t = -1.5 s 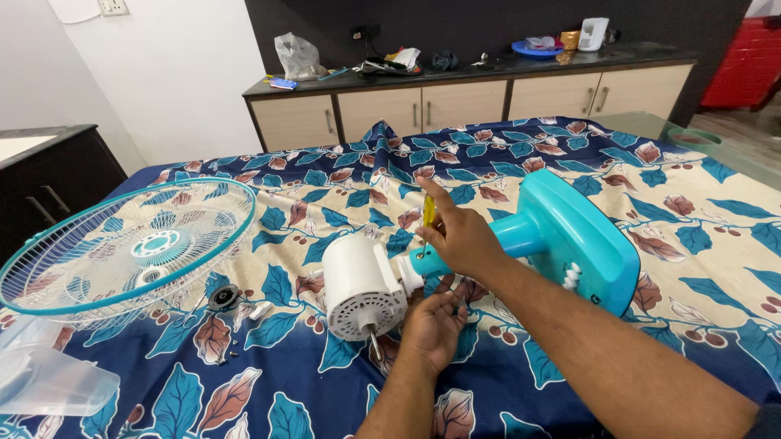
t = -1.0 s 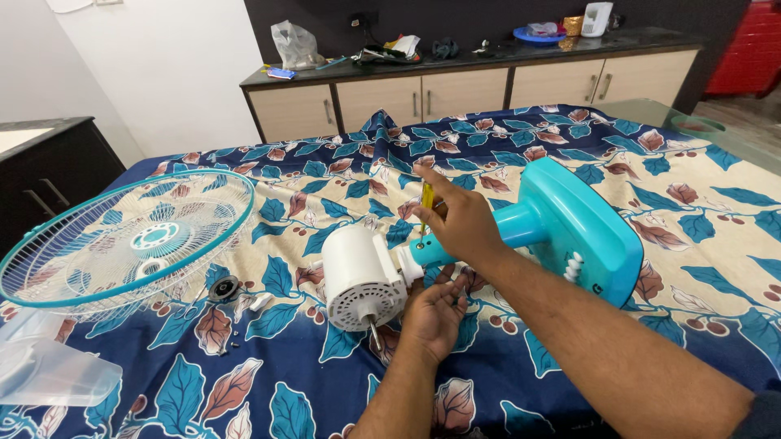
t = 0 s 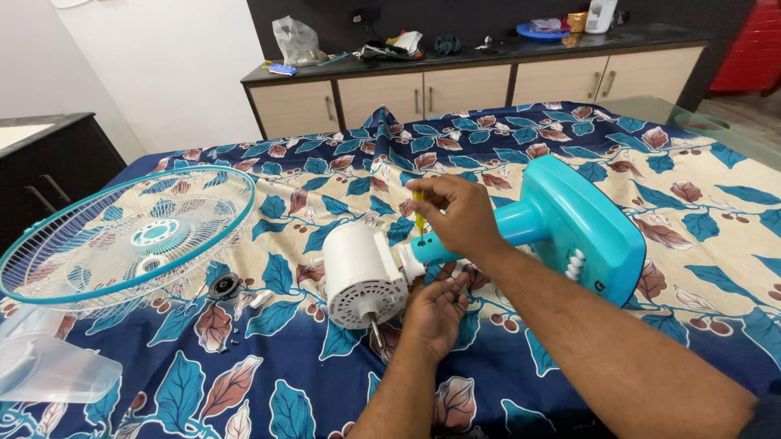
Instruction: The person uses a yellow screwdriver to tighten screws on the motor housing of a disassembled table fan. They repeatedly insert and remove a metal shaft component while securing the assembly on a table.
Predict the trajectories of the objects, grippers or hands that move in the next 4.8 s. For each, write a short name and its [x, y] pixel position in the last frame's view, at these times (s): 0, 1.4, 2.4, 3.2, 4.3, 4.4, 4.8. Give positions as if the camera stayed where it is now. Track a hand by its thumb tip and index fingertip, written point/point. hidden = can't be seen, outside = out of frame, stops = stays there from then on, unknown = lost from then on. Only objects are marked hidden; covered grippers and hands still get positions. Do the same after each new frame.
yellow screwdriver: [420, 215] [427, 216] [433, 217] [435, 211] stops
right hand: [413, 207]/[411, 188] [414, 204]/[417, 192] [423, 206]/[424, 190] stops

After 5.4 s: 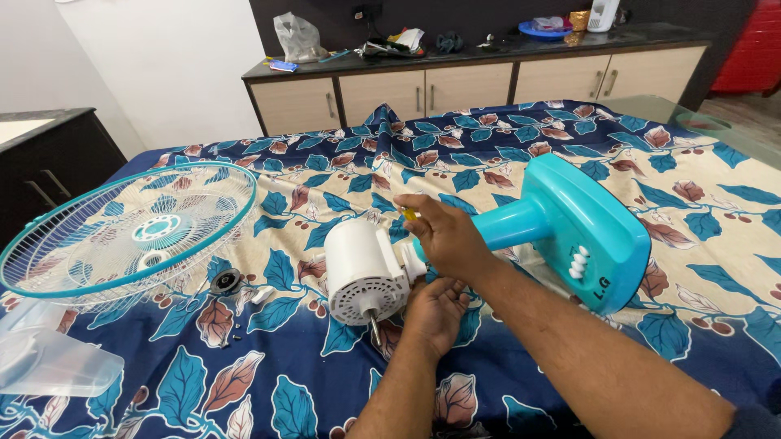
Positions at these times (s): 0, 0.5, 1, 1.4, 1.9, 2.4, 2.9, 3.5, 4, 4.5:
yellow screwdriver: [411, 218] [429, 210] [432, 207] [431, 205] [418, 207] [421, 203] [422, 207] stops
right hand: [402, 225]/[400, 199] [416, 220]/[424, 188] [423, 209]/[434, 180] [415, 211]/[433, 184] [411, 207]/[407, 178] [409, 212]/[419, 184] [409, 213]/[410, 182] [413, 204]/[426, 180] [415, 207]/[425, 184] [418, 207]/[423, 182]

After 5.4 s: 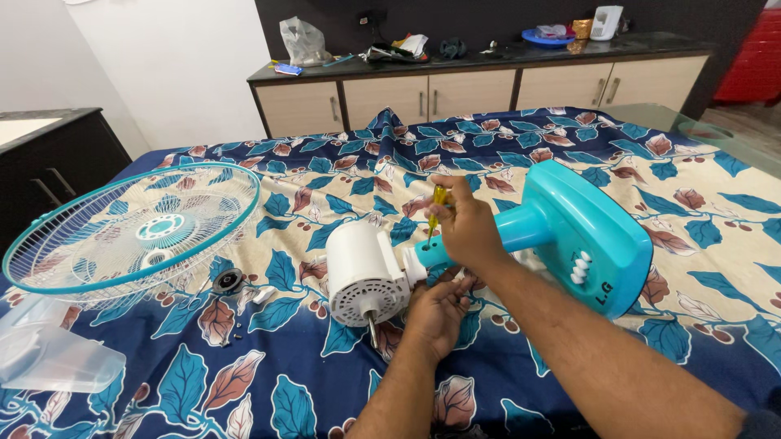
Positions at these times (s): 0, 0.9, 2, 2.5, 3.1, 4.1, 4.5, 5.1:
yellow screwdriver: [436, 209] [495, 268] [208, 315] [196, 329] stops
left hand: [454, 279]/[455, 262] [458, 282]/[455, 264] [214, 332]/[200, 326] [200, 347]/[194, 339] [214, 346]/[208, 345] [218, 347]/[215, 349] [215, 350]/[207, 345] [210, 353]/[194, 338]
right hand: [430, 202]/[434, 179] [510, 239]/[519, 234] [441, 305]/[454, 307] [428, 308]/[440, 308] [241, 363]/[233, 342] [231, 353]/[234, 341] [235, 350]/[237, 337] [253, 325]/[257, 320]

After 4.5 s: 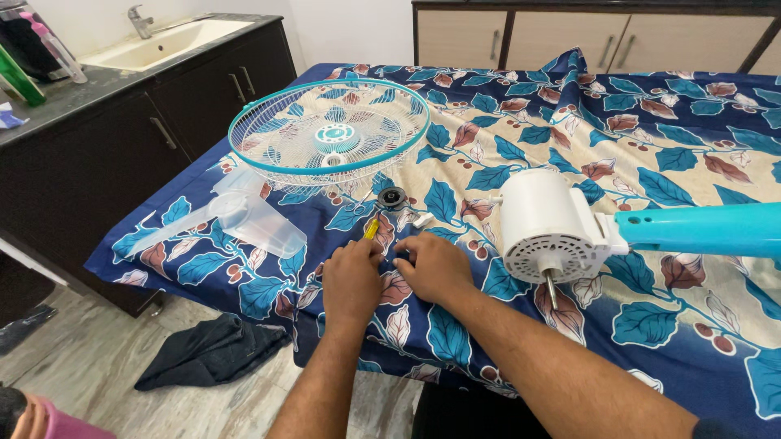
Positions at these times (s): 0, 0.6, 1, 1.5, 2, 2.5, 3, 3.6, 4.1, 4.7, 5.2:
teal fan body with white motor: [708, 230] [708, 230] [708, 230] [708, 230] [708, 230] [708, 230] [708, 230] [729, 236] [750, 222] outside outside
small screw: hidden [396, 247] [396, 247] [410, 250] hidden hidden hidden hidden hidden [595, 265] [578, 291]
left hand: [381, 259]/[376, 252] [381, 260]/[370, 242] [383, 261]/[373, 260] [412, 256]/[407, 245] [393, 251]/[387, 243] [396, 248]/[388, 244] [396, 244]/[386, 237] [564, 317]/[507, 222] [539, 250]/[526, 188] [536, 287]/[543, 245] [568, 299]/[573, 295]
right hand: [396, 264]/[398, 254] [415, 247]/[418, 244] [418, 251]/[420, 248] [418, 258]/[418, 248] [421, 255]/[424, 253] [428, 280]/[427, 274] [572, 270]/[573, 270] [630, 248]/[614, 259] [617, 252]/[603, 261] [592, 264]/[589, 267] [568, 298]/[567, 305]

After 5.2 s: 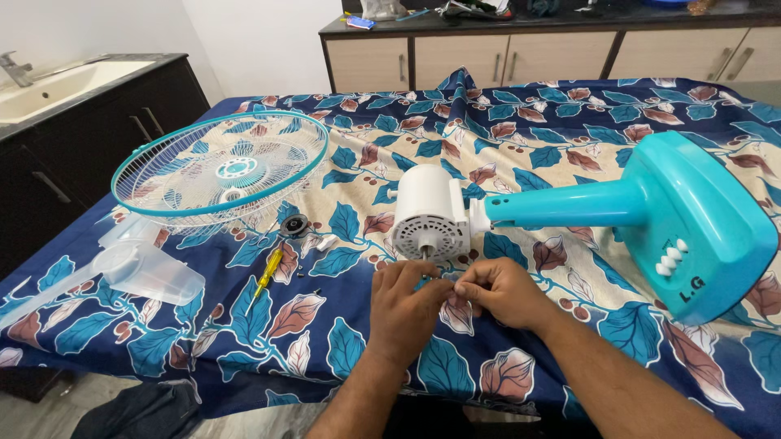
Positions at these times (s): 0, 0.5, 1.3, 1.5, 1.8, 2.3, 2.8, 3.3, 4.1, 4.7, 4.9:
small screw: [449, 282] [454, 260] [462, 256] [452, 247] hidden hidden hidden hidden hidden [374, 263] hidden
left hand: [446, 291]/[448, 286] [448, 286]/[438, 270] [421, 252]/[437, 255] [424, 249]/[437, 253] [423, 244]/[437, 247] [423, 243]/[436, 247] [425, 244]/[438, 251] [423, 242]/[437, 250] [421, 263]/[428, 278] [368, 265]/[372, 262] [307, 269]/[304, 266]
right hand: [458, 290]/[459, 296] [466, 278]/[462, 261] [468, 263]/[467, 255] [456, 255]/[459, 247] [426, 227]/[427, 219] [429, 215]/[433, 208] [427, 222]/[430, 218] [422, 218]/[431, 215] [443, 243]/[440, 252] [385, 262]/[373, 276] [341, 293]/[340, 291]

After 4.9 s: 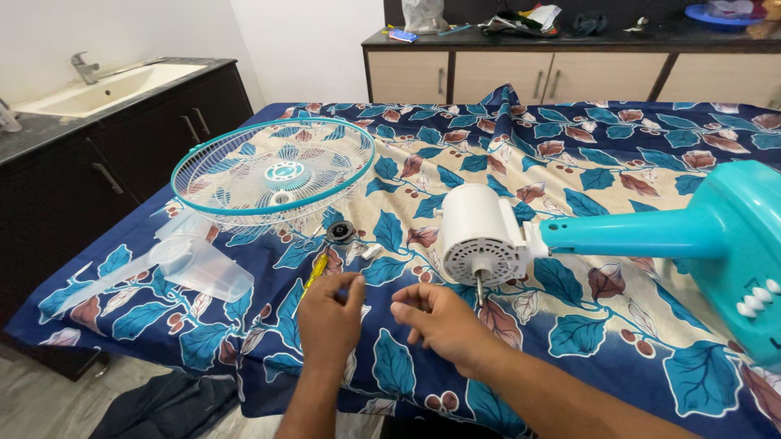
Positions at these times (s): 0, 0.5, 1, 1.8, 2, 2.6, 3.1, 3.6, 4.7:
left hand: [361, 281]/[356, 277] [330, 294]/[329, 290] [337, 300]/[335, 294] [342, 302]/[330, 292] [377, 284]/[365, 274] [470, 270]/[489, 291] [478, 270]/[493, 283] [473, 264]/[490, 274] [478, 267]/[495, 281]
right hand: [395, 309]/[392, 305] [362, 308]/[361, 295] [366, 308]/[370, 301] [496, 281]/[492, 279] [543, 279]/[537, 276] [513, 285]/[527, 261] [496, 282]/[496, 233] [489, 266]/[490, 218] [502, 270]/[513, 234]

